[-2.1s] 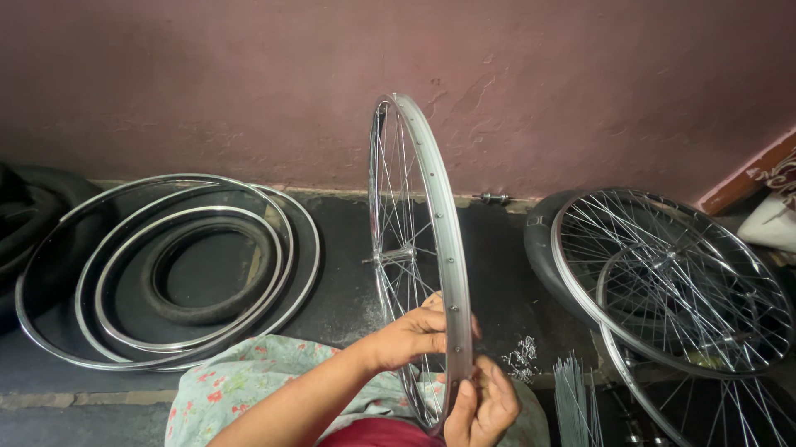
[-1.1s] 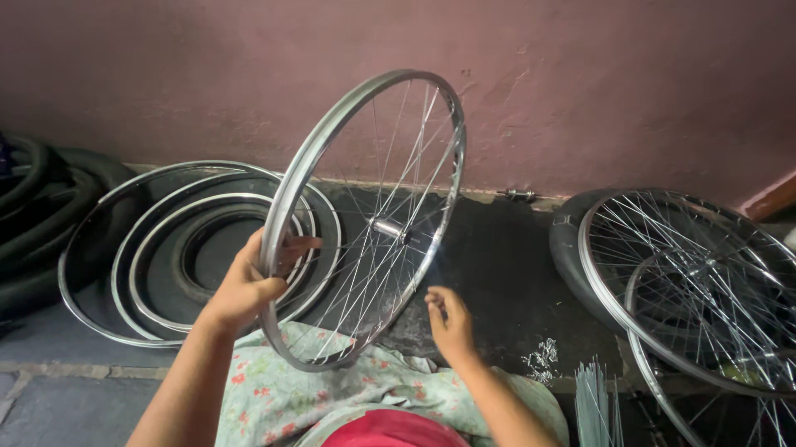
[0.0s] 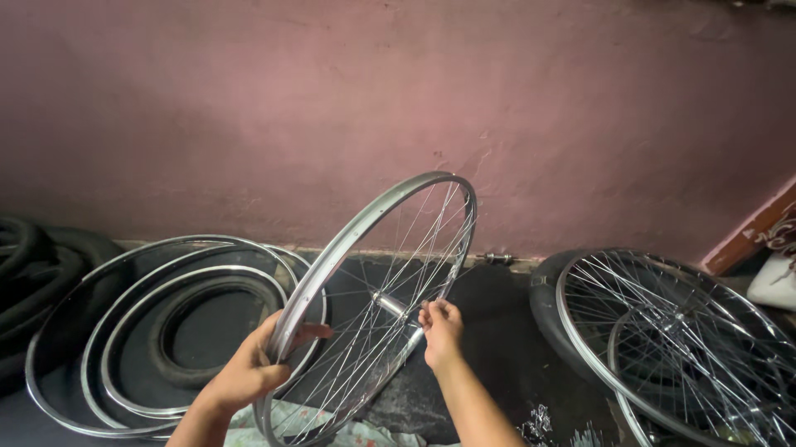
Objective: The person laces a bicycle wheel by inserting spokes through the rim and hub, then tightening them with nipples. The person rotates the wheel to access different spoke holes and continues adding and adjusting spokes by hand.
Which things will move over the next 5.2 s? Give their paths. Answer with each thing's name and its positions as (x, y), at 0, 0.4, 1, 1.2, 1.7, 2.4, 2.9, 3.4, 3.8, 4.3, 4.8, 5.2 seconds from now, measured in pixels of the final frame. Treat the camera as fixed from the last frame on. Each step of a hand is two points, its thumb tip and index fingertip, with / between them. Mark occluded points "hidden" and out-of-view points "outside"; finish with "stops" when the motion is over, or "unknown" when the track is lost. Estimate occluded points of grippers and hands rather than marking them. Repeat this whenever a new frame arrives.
silver spoked bicycle wheel: (376, 304) (384, 306) (378, 303) (378, 304) (380, 304) (398, 306) (397, 308) (391, 296) (388, 311) (394, 310) (380, 310) (372, 309)
left hand: (284, 375)/(312, 308) (288, 375)/(317, 308) (291, 373)/(319, 307) (298, 376)/(324, 309) (307, 384)/(331, 320) (330, 393)/(353, 339) (323, 405)/(350, 353) (332, 423)/(339, 387) (360, 364)/(343, 319) (366, 378)/(380, 331) (322, 398)/(343, 337) (299, 392)/(328, 331)
right hand: (433, 303)/(436, 300) (435, 300)/(438, 298) (442, 286)/(445, 276) (453, 283)/(469, 264) (394, 314)/(373, 294) (394, 308)/(387, 290) (389, 302)/(386, 288) (403, 292)/(404, 284) (381, 310)/(383, 304) (381, 337)/(379, 326) (530, 431)/(548, 421) (534, 437)/(538, 435)

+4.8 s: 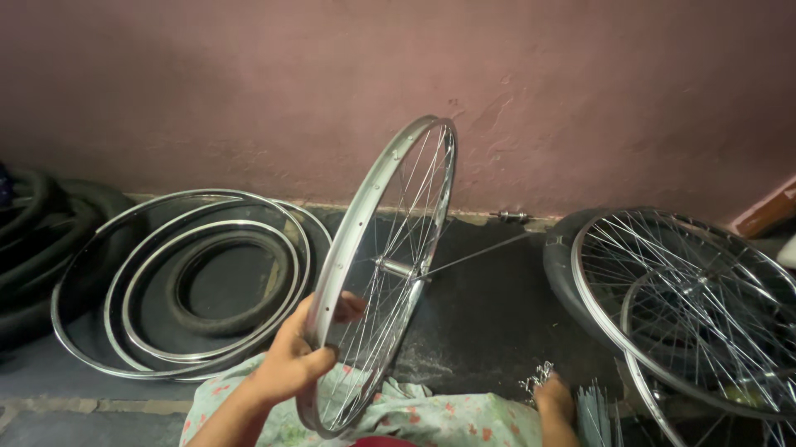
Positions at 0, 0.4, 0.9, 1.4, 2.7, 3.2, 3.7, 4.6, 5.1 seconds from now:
silver spoked bicycle wheel: (386, 271) (377, 270) (375, 269) (375, 268) (432, 276) stops
small metal spoke nipple: hidden hidden hidden hidden hidden hidden (523, 370) (476, 341) (476, 345)
left hand: (328, 355)/(348, 298) (306, 350)/(333, 292) (305, 352)/(333, 297) (309, 350)/(334, 303) (456, 363)/(476, 346) (467, 340)/(473, 343) (469, 333)/(472, 334) (469, 337)/(473, 338) (472, 334)/(480, 338)
right hand: (531, 382)/(550, 373) (534, 387)/(538, 385) (540, 370)/(542, 381) (541, 377)/(543, 384) outside/(442, 440) outside/(441, 441) (533, 381)/(531, 362) (483, 357)/(483, 343) (486, 363)/(482, 346)

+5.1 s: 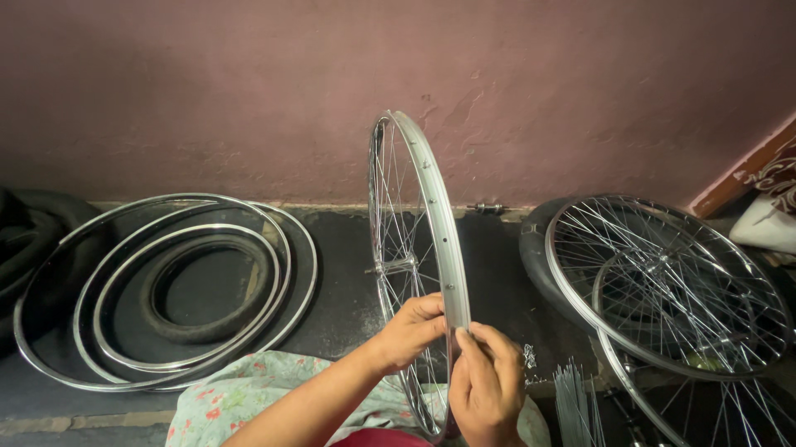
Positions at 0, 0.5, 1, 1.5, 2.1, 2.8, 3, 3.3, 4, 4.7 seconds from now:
silver spoked bicycle wheel: (415, 269) (414, 270) (415, 271) (416, 270) (416, 271) (417, 272) (417, 270) (410, 260) (357, 250) (374, 254)
left hand: (454, 321)/(461, 324) (451, 328)/(461, 322) (452, 325)/(464, 328) (452, 328)/(461, 324) (457, 326)/(463, 337) (446, 330)/(461, 318) (457, 325)/(469, 331) (408, 305)/(434, 288) (262, 311)/(285, 255) (303, 326)/(325, 269)
right hand: (468, 346)/(464, 330) (468, 352)/(485, 338) (468, 362)/(496, 349) (467, 375)/(493, 365) (466, 382)/(491, 371) (468, 388)/(492, 375) (468, 387)/(493, 373) (439, 371)/(462, 345) (449, 251)/(471, 240) (389, 268)/(375, 238)

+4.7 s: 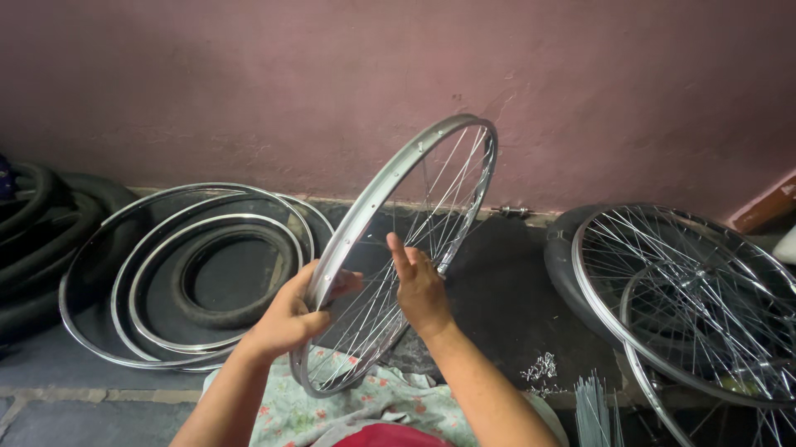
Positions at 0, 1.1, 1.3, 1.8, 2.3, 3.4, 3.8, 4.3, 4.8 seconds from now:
left hand: (321, 321)/(346, 266) (304, 320)/(331, 266) (303, 324)/(332, 269) (300, 323)/(327, 269) (303, 323)/(329, 272) (334, 269)/(362, 211) (324, 280)/(351, 223) (320, 284)/(348, 230) (294, 286)/(323, 231)
right hand: (409, 268)/(397, 238) (426, 249)/(425, 245) (429, 247)/(430, 244) (413, 235)/(414, 228) (512, 250)/(513, 246) (408, 342)/(400, 332) (410, 307)/(401, 297) (387, 338)/(379, 330) (381, 373)/(376, 369)

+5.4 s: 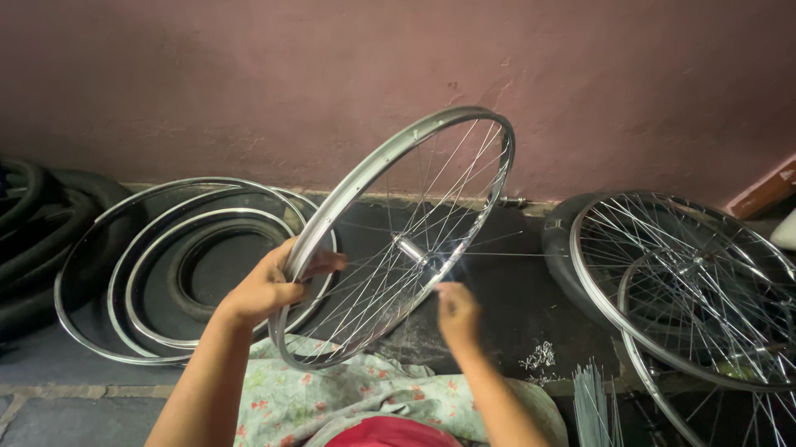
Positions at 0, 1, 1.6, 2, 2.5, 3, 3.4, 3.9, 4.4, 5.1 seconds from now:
silver spoked bicycle wheel: (398, 242) (393, 244) (394, 244) (394, 244) (379, 246) (386, 235) (403, 234) (423, 237) stops
left hand: (300, 295)/(330, 239) (283, 306)/(312, 254) (282, 308)/(311, 259) (289, 308)/(315, 261) (302, 317)/(322, 255) (297, 227)/(321, 187) (310, 225)/(338, 189) (335, 206)/(364, 163) (364, 210)/(397, 173) (366, 213)/(397, 173)
right hand: (443, 295)/(438, 289) (438, 255)/(424, 246) (442, 263)/(423, 255) (448, 254)/(434, 237) (429, 338)/(421, 328) (435, 312)/(436, 296) (420, 292)/(429, 264) (436, 295)/(442, 273) (426, 269)/(432, 247) (419, 328)/(419, 305)

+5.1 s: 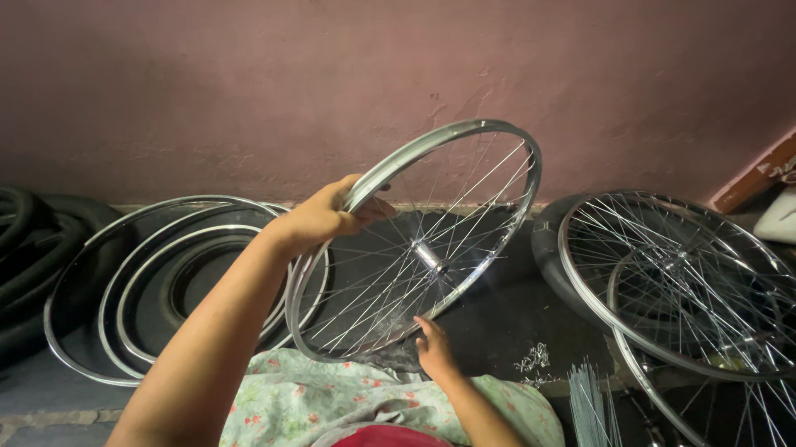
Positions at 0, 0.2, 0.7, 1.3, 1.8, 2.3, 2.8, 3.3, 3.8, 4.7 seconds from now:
silver spoked bicycle wheel: (418, 246) (417, 246) (419, 244) (410, 240) (396, 246) (401, 244) (407, 245) stops
left hand: (357, 228)/(386, 187) (356, 228)/(387, 186) (392, 223)/(402, 184) (383, 214)/(388, 174) (340, 231)/(355, 182) (333, 253)/(351, 197) (342, 257)/(362, 203) (339, 260)/(363, 203) (331, 257)/(357, 204) (338, 253)/(357, 198)
right hand: (417, 339)/(416, 316) (416, 345)/(411, 318) (398, 334)/(385, 329) (486, 229)/(491, 207) (471, 247)/(475, 229) (445, 207)/(441, 181) (425, 212)/(413, 187) (422, 214)/(413, 193) (427, 227)/(420, 226) (431, 231)/(423, 216)

